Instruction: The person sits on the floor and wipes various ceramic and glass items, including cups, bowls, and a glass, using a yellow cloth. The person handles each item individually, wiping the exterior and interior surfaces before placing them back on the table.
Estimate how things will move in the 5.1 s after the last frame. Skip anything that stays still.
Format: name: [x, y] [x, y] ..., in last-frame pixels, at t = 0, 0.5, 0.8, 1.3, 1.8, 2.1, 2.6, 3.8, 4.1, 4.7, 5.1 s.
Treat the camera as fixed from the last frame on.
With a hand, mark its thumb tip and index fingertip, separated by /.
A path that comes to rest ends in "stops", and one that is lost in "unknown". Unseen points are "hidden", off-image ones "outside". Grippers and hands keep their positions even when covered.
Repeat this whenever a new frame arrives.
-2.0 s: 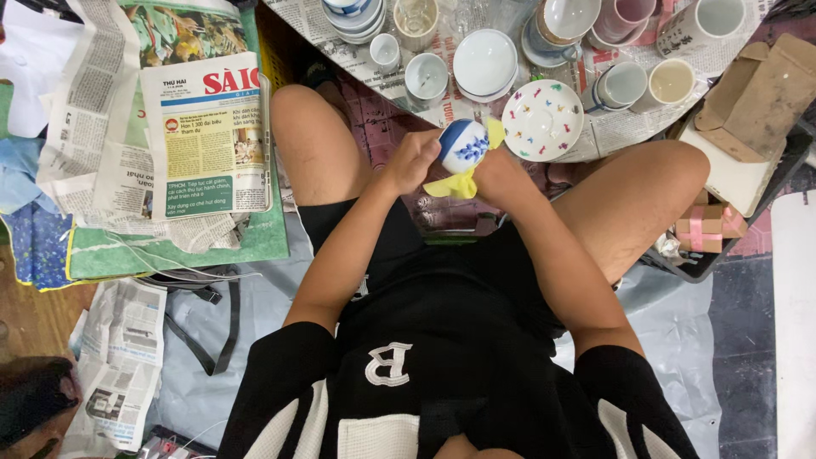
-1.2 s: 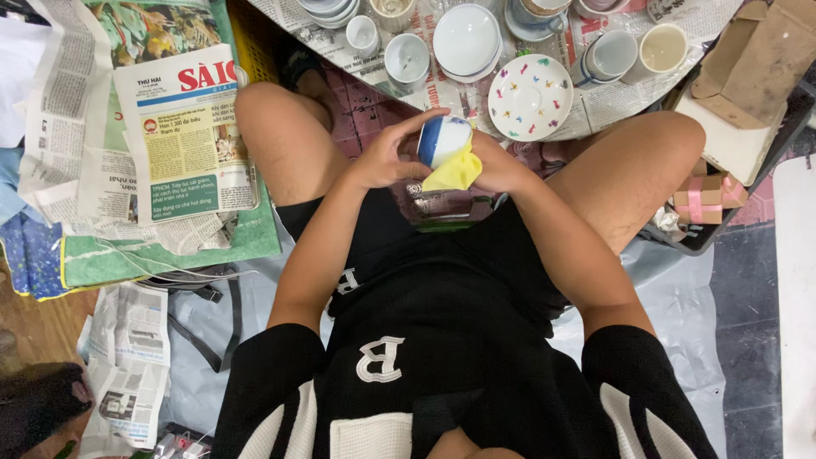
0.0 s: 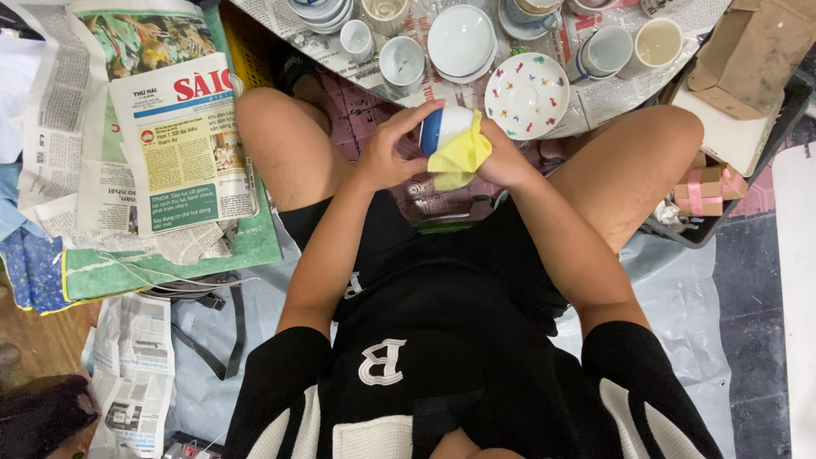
blue and white ceramic cup: [446, 131] [456, 126] [426, 116] [430, 132] [451, 141] [443, 132] [411, 103] [438, 128] [445, 134] [442, 119] [434, 138]
yellow cloth: [460, 154] [481, 150] [447, 83] [452, 146] [478, 151] [484, 122] [505, 72] [424, 146] [444, 120] [483, 92] [452, 115]
left hand: [441, 165]/[439, 100] [451, 166]/[439, 92] [428, 143]/[410, 79] [431, 146]/[430, 105] [449, 177]/[447, 111] [445, 162]/[433, 108] [405, 134]/[391, 77] [442, 164]/[451, 126] [457, 164]/[441, 115] [432, 146]/[426, 98] [434, 151]/[434, 114]
right hand: [447, 144]/[437, 135] [470, 137]/[464, 118] [494, 99]/[476, 101] [465, 155]/[444, 133] [458, 151]/[448, 132] [483, 108]/[452, 103] [567, 84]/[550, 63] [440, 155]/[434, 132] [475, 122]/[455, 100] [531, 123]/[516, 96] [453, 159]/[438, 146]

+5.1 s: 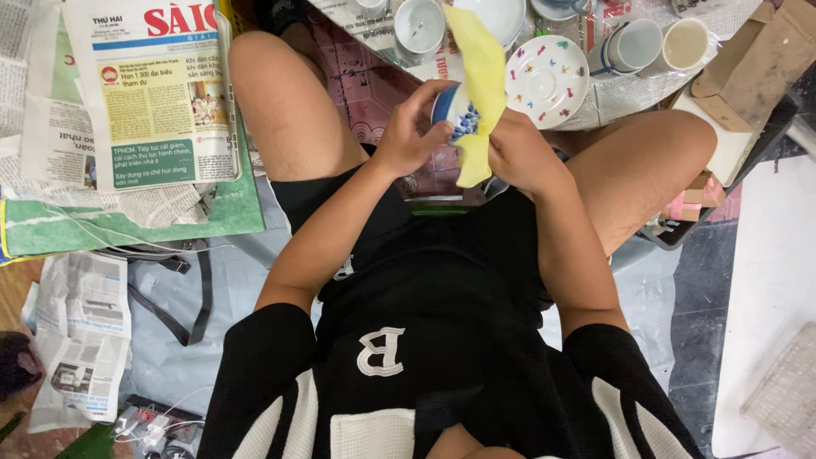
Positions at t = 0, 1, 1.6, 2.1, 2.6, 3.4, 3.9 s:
yellow cloth: [479, 89] [512, 88] [507, 115] [447, 179] [452, 173] [431, 131] [430, 142]
left hand: [455, 127]/[455, 86] [473, 142]/[442, 78] [456, 150]/[451, 81] [477, 162]/[477, 107] [465, 153]/[471, 106] [462, 140]/[464, 94] [459, 157]/[469, 110]
right hand: [474, 138]/[461, 122] [525, 96]/[513, 82] [602, 67]/[586, 53] [543, 70]/[541, 65] [513, 137]/[488, 129] [496, 107]/[475, 115] [488, 122]/[471, 123]

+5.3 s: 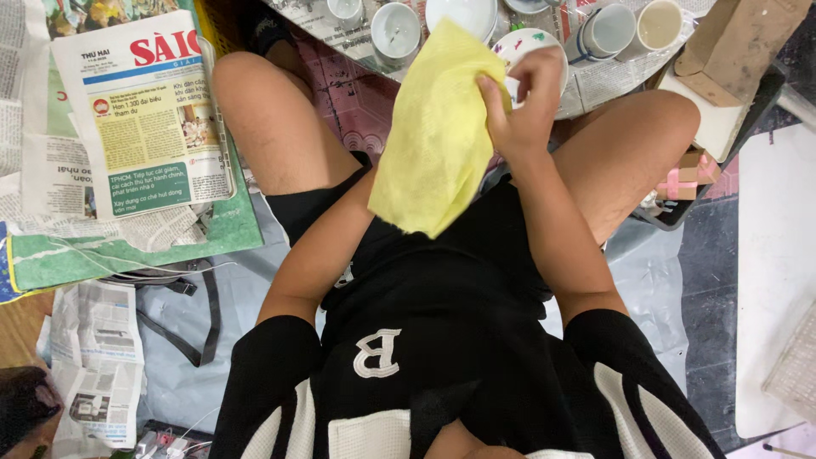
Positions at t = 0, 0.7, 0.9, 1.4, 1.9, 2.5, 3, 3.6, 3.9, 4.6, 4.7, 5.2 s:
blue and white ceramic cup: hidden [460, 119] [466, 120] hidden hidden hidden [428, 124] hidden hidden [410, 89] [406, 86] [422, 104]
yellow cloth: [437, 130] [451, 140] [455, 145] [442, 118] [394, 122] [385, 136] [421, 86] [386, 120] [403, 136] [428, 100] [420, 102] [417, 135]
left hand: [447, 132]/[464, 99] [452, 160]/[459, 104] [441, 159]/[458, 112] [447, 140]/[442, 98] [400, 110]/[429, 102] [395, 123]/[404, 106] [439, 142]/[420, 78] [396, 107]/[424, 75] [423, 128]/[451, 102] [413, 121]/[414, 74] [422, 110]/[419, 73] [439, 135]/[452, 103]
right hand: [488, 79]/[515, 77] [463, 153]/[449, 148] [460, 153]/[442, 135] [477, 119]/[463, 96] [425, 143]/[435, 83] [415, 162]/[423, 103] [483, 102]/[454, 63] [404, 136]/[444, 73] [419, 141]/[425, 91] [455, 97]/[459, 47] [455, 111]/[484, 50] [439, 130]/[436, 104]

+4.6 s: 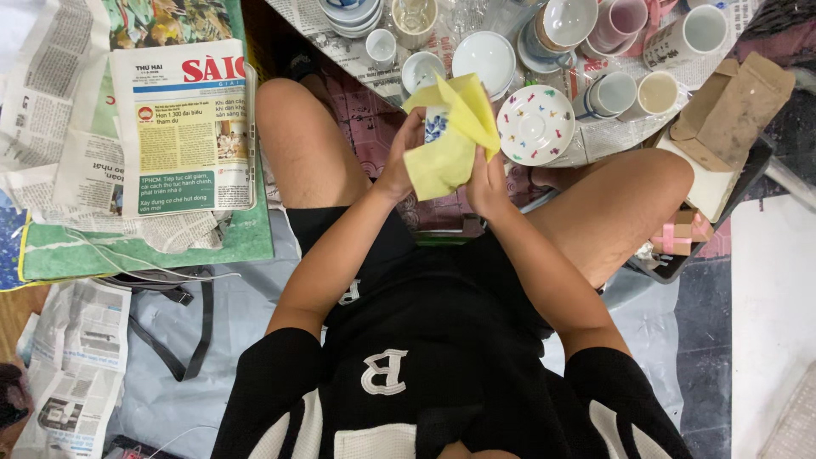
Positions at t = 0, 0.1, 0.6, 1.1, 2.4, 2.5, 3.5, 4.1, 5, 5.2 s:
blue and white ceramic cup: [439, 128] [435, 124] [447, 141] [458, 156] [444, 162] hidden hidden [446, 159] [464, 151] [459, 149]
yellow cloth: [454, 138] [449, 138] [444, 167] [471, 133] [464, 151] [465, 148] [443, 157] [464, 139] [478, 137] [467, 179]
left hand: [439, 155]/[441, 115] [446, 147]/[445, 115] [457, 171]/[470, 144] [465, 186]/[457, 127] [453, 177]/[454, 142] [458, 176]/[458, 136] [444, 161]/[449, 144] [467, 166]/[464, 147] [466, 173]/[468, 120] [472, 170]/[459, 113]
right hand: [479, 137]/[485, 96] [479, 149]/[509, 100] [464, 164]/[463, 142] [503, 127]/[474, 119] [492, 144]/[474, 127] [497, 142]/[478, 124] [456, 168]/[464, 144] [483, 139]/[480, 125] [496, 120]/[469, 118] [482, 129]/[462, 127]

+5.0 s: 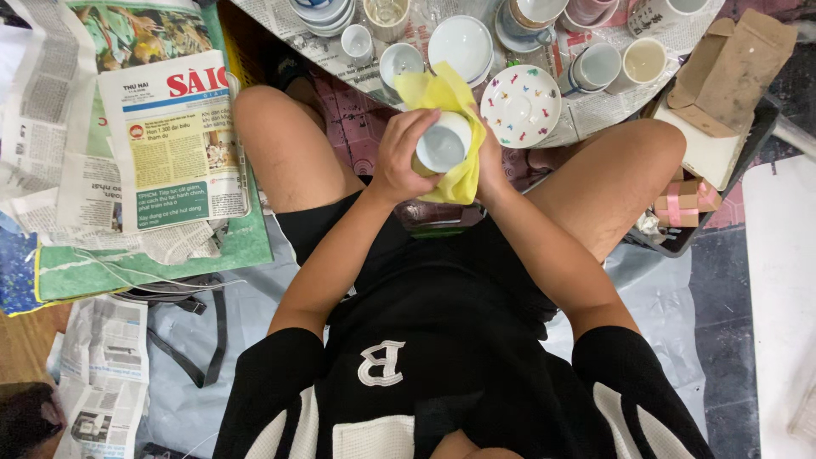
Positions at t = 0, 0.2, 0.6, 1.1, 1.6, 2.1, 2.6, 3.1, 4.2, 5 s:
blue and white ceramic cup: [442, 144] [433, 143] [421, 127] [426, 137] [430, 146] [424, 130] [420, 123] [416, 117] [431, 126] [450, 133]
yellow cloth: [459, 128] [452, 172] [480, 95] [418, 140] [453, 138] [445, 127] [432, 122] [443, 129] [455, 131] [484, 125]
left hand: [445, 166]/[436, 112] [450, 163]/[427, 106] [437, 156]/[403, 98] [423, 154]/[432, 129] [443, 174]/[431, 117] [411, 129]/[425, 113] [410, 123]/[414, 108] [415, 130]/[422, 102] [428, 143]/[430, 104] [449, 170]/[443, 112]
right hand: [474, 109]/[448, 110] [462, 119]/[442, 120] [528, 88]/[489, 97] [424, 176]/[422, 157] [457, 134]/[445, 154] [435, 157]/[432, 139] [424, 152]/[448, 114] [432, 158]/[429, 143] [441, 161]/[438, 144] [488, 114]/[466, 116]

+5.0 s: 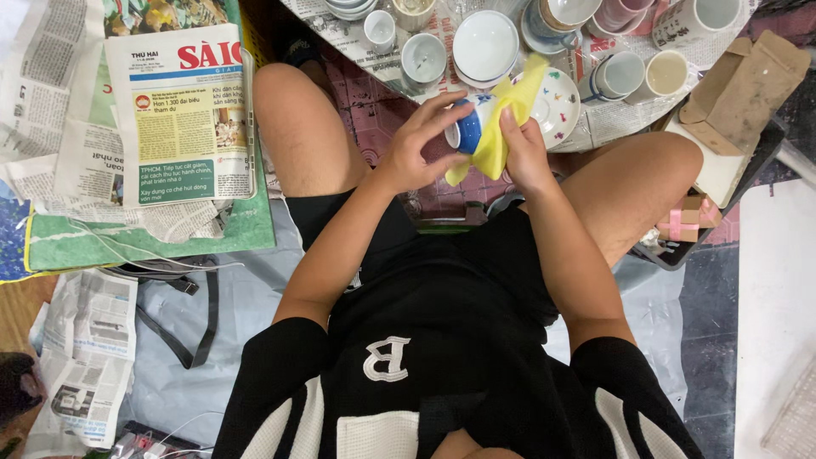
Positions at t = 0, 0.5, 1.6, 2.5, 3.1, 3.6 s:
blue and white ceramic cup: [471, 126] [455, 140] hidden hidden hidden hidden
yellow cloth: [504, 121] [496, 114] [434, 114] [440, 130] [455, 112] [459, 148]
left hand: [468, 164]/[469, 104] [443, 130]/[461, 112] [431, 144]/[449, 108] [455, 144]/[467, 131] [478, 163]/[469, 116] [462, 161]/[458, 117]
right hand: [509, 110]/[485, 111] [502, 127]/[481, 125] [440, 163]/[456, 111] [463, 150]/[461, 130] [462, 130]/[472, 96] [456, 166]/[479, 112]

